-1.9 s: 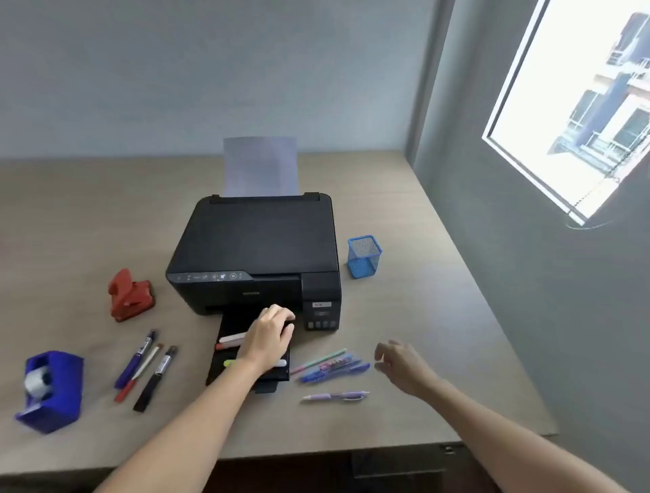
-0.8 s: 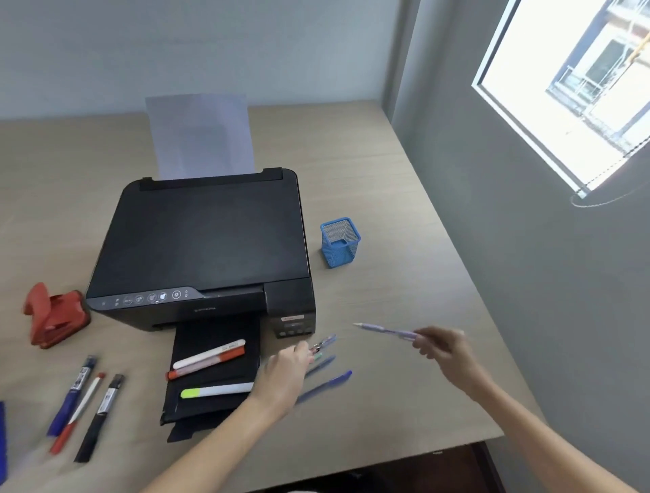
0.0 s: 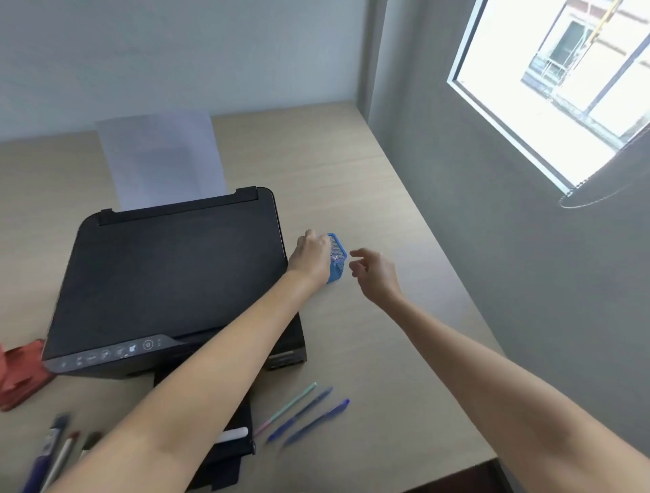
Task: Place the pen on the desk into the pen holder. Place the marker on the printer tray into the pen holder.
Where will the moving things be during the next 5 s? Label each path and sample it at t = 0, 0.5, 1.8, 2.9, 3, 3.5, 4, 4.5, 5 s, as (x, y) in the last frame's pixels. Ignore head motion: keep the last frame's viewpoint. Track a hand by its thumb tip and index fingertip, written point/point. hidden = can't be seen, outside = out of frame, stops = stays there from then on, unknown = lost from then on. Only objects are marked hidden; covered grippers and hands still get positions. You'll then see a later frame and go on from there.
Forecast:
blue ballpoint pen: (316, 422) (324, 431) (346, 255) (331, 239) stops
green pen and blue pen bunch: (292, 412) (302, 401) (318, 260) hidden hidden hidden hidden hidden hidden
pair of white markers: (230, 435) (230, 435) hidden (213, 443) (212, 435) (186, 393) (191, 411) (312, 227) (320, 255)
orange-red capped marker: (186, 419) (186, 419) (186, 419) (186, 419) (186, 419) (191, 424) (310, 375) (352, 238) (340, 251)
left hand: (328, 259)/(321, 247) (284, 405)/(292, 399) (309, 251)/(313, 253) (205, 453)/(200, 443) (200, 449)/(196, 443) (170, 404)/(167, 393) (175, 429)/(165, 437) (295, 232)/(302, 229) (315, 245)/(310, 242)
right hand: (357, 266)/(351, 260) (358, 431)/(356, 425) (369, 249)/(365, 252) (270, 416)/(269, 418) (251, 410)/(247, 408) (225, 414)/(224, 396) (351, 371)/(346, 383) (375, 234)/(377, 239) (337, 252)/(343, 251)

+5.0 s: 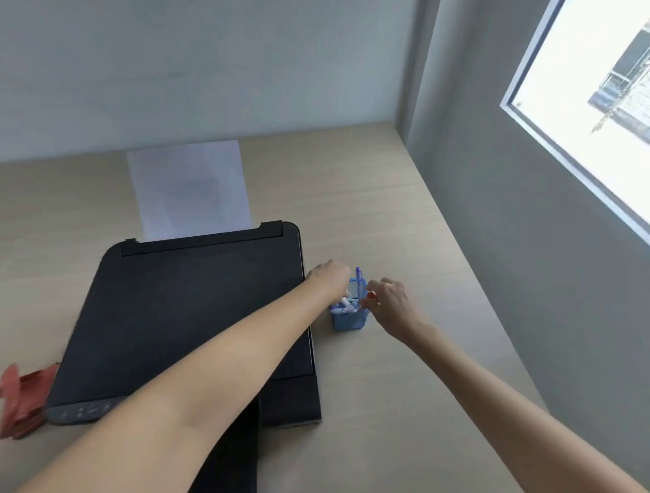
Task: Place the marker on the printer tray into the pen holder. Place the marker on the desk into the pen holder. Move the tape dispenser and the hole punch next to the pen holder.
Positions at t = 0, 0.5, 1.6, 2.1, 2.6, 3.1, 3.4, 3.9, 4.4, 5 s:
blue marker and red marker bunch: outside outside outside outside (335, 272) (346, 294) (334, 283) stops
black marker: outside outside outside (192, 379) (373, 283) (360, 291) (352, 278) stops
left hand: (340, 291)/(335, 286) (130, 331)/(141, 325) outside outside (326, 268)/(322, 279) (349, 277)/(344, 275) (341, 260)/(345, 290) (333, 244)/(340, 270) (198, 221)/(230, 236) outside
right hand: (365, 301)/(372, 300) (216, 294)/(210, 294) (78, 487)/(100, 482) (198, 362)/(206, 330) (381, 277)/(390, 263) (368, 291)/(362, 278) (372, 292)/(361, 288) (375, 264)/(359, 275) (288, 223)/(284, 215) outside

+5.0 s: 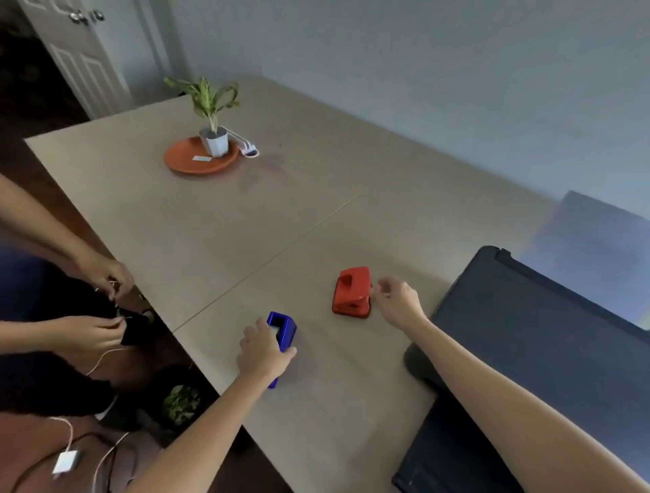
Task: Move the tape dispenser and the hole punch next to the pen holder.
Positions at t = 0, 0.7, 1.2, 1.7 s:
blue tape dispenser: (278, 344) (288, 327) (561, 388) outside
red hole punch: (352, 292) (361, 264) outside outside
left hand: (295, 350)/(266, 328) (300, 320)/(288, 320) (639, 422)/(592, 382) outside
right hand: (373, 290)/(378, 285) (370, 267)/(375, 264) outside outside

